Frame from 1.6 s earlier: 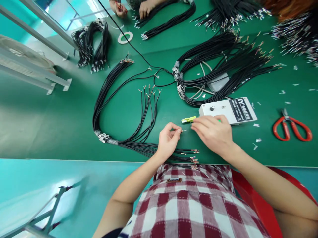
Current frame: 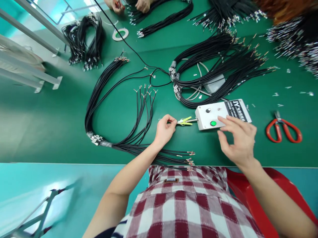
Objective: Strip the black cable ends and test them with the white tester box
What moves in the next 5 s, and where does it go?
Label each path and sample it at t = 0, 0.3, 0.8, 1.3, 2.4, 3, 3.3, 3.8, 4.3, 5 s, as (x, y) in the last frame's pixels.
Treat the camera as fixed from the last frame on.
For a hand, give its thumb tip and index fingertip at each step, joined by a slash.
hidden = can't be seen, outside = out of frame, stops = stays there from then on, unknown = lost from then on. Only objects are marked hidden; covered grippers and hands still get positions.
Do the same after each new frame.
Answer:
black cable with stripped end: (176, 123) (175, 123) (128, 97) hidden hidden hidden hidden hidden hidden hidden
black cable with stripped end: hidden hidden hidden (185, 152) (176, 139) (176, 139) (176, 140) stops
left hand: (179, 121)/(174, 123) (177, 120)/(173, 123) (130, 91)/(129, 96) (187, 152)/(188, 154) (179, 140)/(183, 137) (176, 135)/(174, 137) (177, 136)/(176, 136) (179, 137)/(177, 139) (181, 133)/(176, 136) (182, 136)/(178, 139)
right hand: (217, 130)/(217, 127) (214, 135)/(214, 135) (202, 152)/(197, 149) (199, 148)/(194, 144) (179, 139)/(186, 136) (182, 138)/(189, 136) (178, 139)/(185, 135) (180, 139)/(187, 138) (182, 139)/(177, 138) (180, 140)/(182, 143)

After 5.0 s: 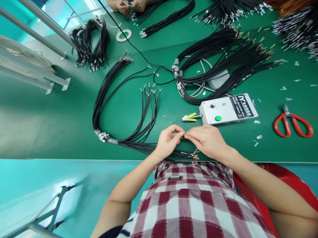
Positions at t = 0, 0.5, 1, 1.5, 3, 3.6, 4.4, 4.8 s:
black cable with stripped end: (183, 135) (182, 128) (179, 121) (180, 121) hidden hidden hidden hidden
black cable with stripped end: hidden hidden hidden hidden (190, 152) (185, 134) (179, 131) (181, 133)
left hand: (187, 132)/(183, 134) (184, 125)/(180, 127) (181, 118)/(178, 120) (181, 117)/(180, 119) (192, 151)/(191, 152) (186, 135)/(185, 137) (182, 132)/(179, 133) (185, 135)/(184, 129)
right hand: (185, 136)/(187, 139) (190, 125)/(190, 126) (194, 114)/(193, 120) (195, 117)/(193, 117) (205, 145)/(201, 141) (195, 135)/(194, 131) (186, 130)/(190, 126) (183, 133)/(189, 128)

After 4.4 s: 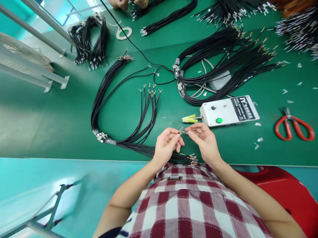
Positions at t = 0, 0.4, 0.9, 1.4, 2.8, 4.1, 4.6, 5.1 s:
black cable with stripped end: (179, 132) (181, 135) (183, 135) (179, 132) (180, 120) (181, 121) (182, 121) (179, 122)
left hand: (182, 134)/(179, 135) (185, 137)/(184, 131) (184, 134)/(183, 135) (184, 129)/(178, 133) (182, 117)/(177, 121) (182, 118)/(179, 121) (181, 119)/(180, 121) (178, 119)/(176, 121)
right hand: (187, 132)/(190, 128) (183, 135)/(190, 130) (187, 135)/(192, 135) (183, 134)/(181, 132) (196, 117)/(191, 116) (197, 117)/(191, 116) (202, 120)/(199, 114) (219, 130)/(220, 129)

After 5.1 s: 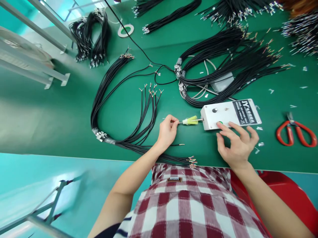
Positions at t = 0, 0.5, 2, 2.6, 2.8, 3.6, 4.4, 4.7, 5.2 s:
black cable with stripped end: (179, 123) (177, 134) hidden hidden hidden hidden hidden hidden hidden
black cable with stripped end: (177, 145) (177, 145) (176, 145) (174, 141) (174, 141) (172, 140) (171, 138) (171, 138) (169, 136)
left hand: (178, 121)/(177, 123) (179, 137)/(177, 131) (178, 145)/(178, 146) (179, 142)/(176, 142) (178, 143)/(175, 143) (176, 140)/(172, 141) (174, 136)/(173, 137) (173, 135)/(171, 137) (172, 135)/(172, 137)
right hand: (220, 133)/(221, 132) (191, 150)/(188, 142) (182, 142)/(190, 138) (181, 141)/(187, 136) (179, 139)/(187, 136) (175, 139)/(183, 135) (173, 139)/(183, 136) (174, 138)/(183, 136) (171, 137)/(178, 132)

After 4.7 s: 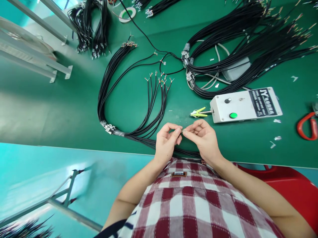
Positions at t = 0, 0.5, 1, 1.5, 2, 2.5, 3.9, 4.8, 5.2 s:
left hand: (181, 128)/(179, 130) (180, 128)/(180, 130) (182, 130)/(181, 130) (180, 128)/(179, 129) (181, 130)/(181, 131) (183, 131)/(182, 131) (181, 129)/(180, 131) (187, 131)/(185, 131) (186, 130)/(185, 133)
right hand: (183, 131)/(193, 129) (180, 130)/(187, 125) (183, 129)/(189, 126) (188, 140)/(186, 141) (182, 134)/(188, 127) (185, 133)/(189, 128) (183, 132)/(189, 129) (187, 132)/(196, 128) (199, 132)/(198, 130)

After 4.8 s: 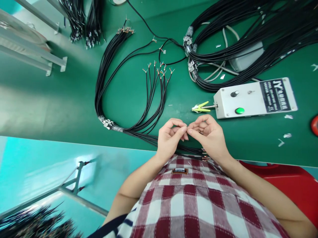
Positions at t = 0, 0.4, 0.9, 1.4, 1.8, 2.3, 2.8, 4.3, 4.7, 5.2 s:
black cable with stripped end: (186, 128) (187, 128) (190, 127) (189, 119) (189, 111) (190, 110) (190, 109) (177, 110) (187, 127) (184, 127)
left hand: (188, 127)/(186, 128) (186, 126)/(186, 129) (189, 126)/(189, 129) (188, 118)/(188, 120) (188, 110)/(188, 112) (190, 108)/(190, 110) (189, 108)/(190, 110) (181, 109)/(179, 111) (190, 126)/(187, 128) (187, 128)/(187, 124)
right hand: (188, 128)/(197, 124) (200, 129)/(200, 127) (198, 127)/(197, 128) (206, 112)/(205, 108) (211, 103)/(208, 109) (211, 103)/(208, 108) (211, 104)/(209, 107) (240, 124)/(240, 121) (193, 131)/(193, 128) (210, 135)/(209, 136)

